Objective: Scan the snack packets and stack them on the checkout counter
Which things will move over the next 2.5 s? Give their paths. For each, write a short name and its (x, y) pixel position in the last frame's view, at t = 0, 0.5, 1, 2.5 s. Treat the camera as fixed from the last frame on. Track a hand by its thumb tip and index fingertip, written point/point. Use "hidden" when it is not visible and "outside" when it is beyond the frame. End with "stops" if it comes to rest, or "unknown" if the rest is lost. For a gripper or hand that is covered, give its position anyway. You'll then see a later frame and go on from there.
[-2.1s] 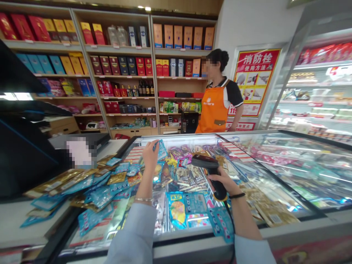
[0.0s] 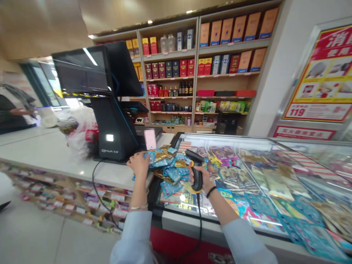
black and yellow barcode scanner: (197, 166) (199, 167) (246, 177) (329, 194)
right hand: (195, 167)/(192, 169) (196, 164)/(195, 168) (242, 172)/(239, 174) (326, 190)/(314, 187)

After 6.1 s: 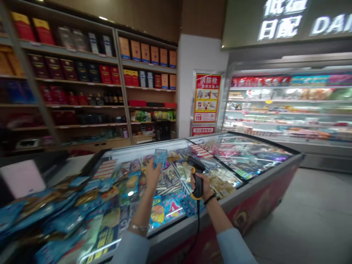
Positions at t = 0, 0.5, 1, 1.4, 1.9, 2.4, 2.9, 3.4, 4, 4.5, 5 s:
black and yellow barcode scanner: (197, 175) (161, 180) (115, 198) (106, 203) (109, 200) (109, 201) (110, 200) (108, 201) (150, 184) (203, 172) (217, 174)
blue snack packet: (160, 158) (73, 178) (20, 209) (7, 219) outside stops
left hand: (159, 163)/(158, 158) (62, 187)/(57, 178) (8, 216)/outside (6, 219)/outside (40, 209)/(28, 204) (47, 209)/(42, 202) (48, 209)/(43, 202) (50, 208)/(45, 201) (115, 178)/(111, 171) (173, 172)/(172, 164) (189, 177)/(187, 175)
right hand: (197, 174)/(192, 173) (159, 181)/(156, 181) (111, 198)/(110, 203) (101, 201)/(99, 212) (105, 199)/(102, 211) (105, 199)/(102, 210) (105, 199)/(103, 207) (104, 199)/(102, 211) (148, 183)/(145, 184) (201, 171)/(198, 171) (216, 173)/(214, 176)

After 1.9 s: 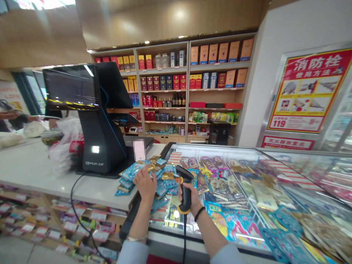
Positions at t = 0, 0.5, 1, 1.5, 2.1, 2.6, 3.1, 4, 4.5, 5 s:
black and yellow barcode scanner: (186, 186) (186, 186) (186, 185) (186, 186) (226, 189) (316, 210) outside outside (332, 218) (321, 214)
blue snack packet: (286, 218) (286, 218) (286, 218) (286, 218) (286, 218) (286, 218) (286, 218) (282, 206) (248, 172) (242, 166)
left hand: (150, 172)/(146, 165) (153, 173)/(150, 167) (153, 173)/(150, 168) (154, 173)/(151, 168) (191, 169)/(188, 162) (250, 186)/(249, 176) (275, 203)/(269, 199) (282, 213)/(269, 200) (246, 176)/(240, 169) (239, 170)/(234, 165)
right hand: (184, 183)/(181, 192) (183, 183)/(181, 191) (183, 183)/(181, 189) (183, 183)/(181, 192) (223, 187)/(219, 186) (314, 208)/(304, 203) (351, 225)/(343, 227) (347, 224)/(339, 225) (333, 215)/(317, 207) (321, 214)/(309, 208)

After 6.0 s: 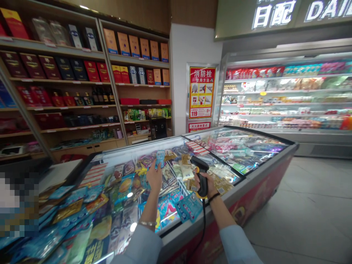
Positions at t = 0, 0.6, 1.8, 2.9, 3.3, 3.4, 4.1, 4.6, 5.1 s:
black and yellow barcode scanner: (201, 174) (161, 179) (79, 216) (82, 214) (83, 213) (84, 212) (165, 180) (213, 175) (213, 178)
blue snack packet: (160, 159) (67, 184) outside outside hidden hidden hidden hidden hidden
left hand: (159, 162)/(157, 158) (68, 190)/(65, 184) outside outside unknown
right hand: (201, 172)/(197, 172) (160, 180)/(155, 179) (75, 215)/(70, 219) unknown

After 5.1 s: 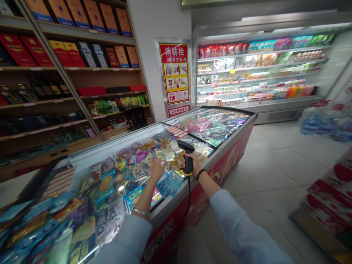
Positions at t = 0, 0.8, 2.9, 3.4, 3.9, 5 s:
black and yellow barcode scanner: (188, 155) (186, 157) (168, 157) stops
gold snack packet: hidden (175, 164) (136, 146) stops
left hand: (165, 162)/(165, 163) (168, 165)/(171, 161) (124, 156)/(127, 147) stops
right hand: (186, 154)/(183, 155) (184, 156)/(181, 155) (166, 156)/(164, 156) unknown

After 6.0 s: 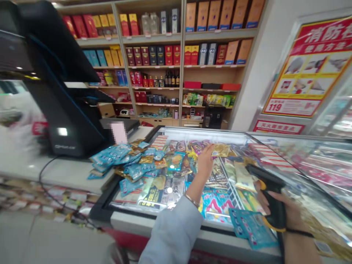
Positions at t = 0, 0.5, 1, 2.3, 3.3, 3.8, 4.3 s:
black and yellow barcode scanner: (272, 193) (244, 182) (215, 170) (143, 160) (150, 158) (179, 161) (256, 176)
gold snack packet: (219, 150) (216, 151) (162, 140) (114, 150) hidden hidden hidden
left hand: (208, 156)/(216, 145) (208, 152)/(213, 142) (153, 144)/(157, 134) (102, 153)/(106, 151) unknown

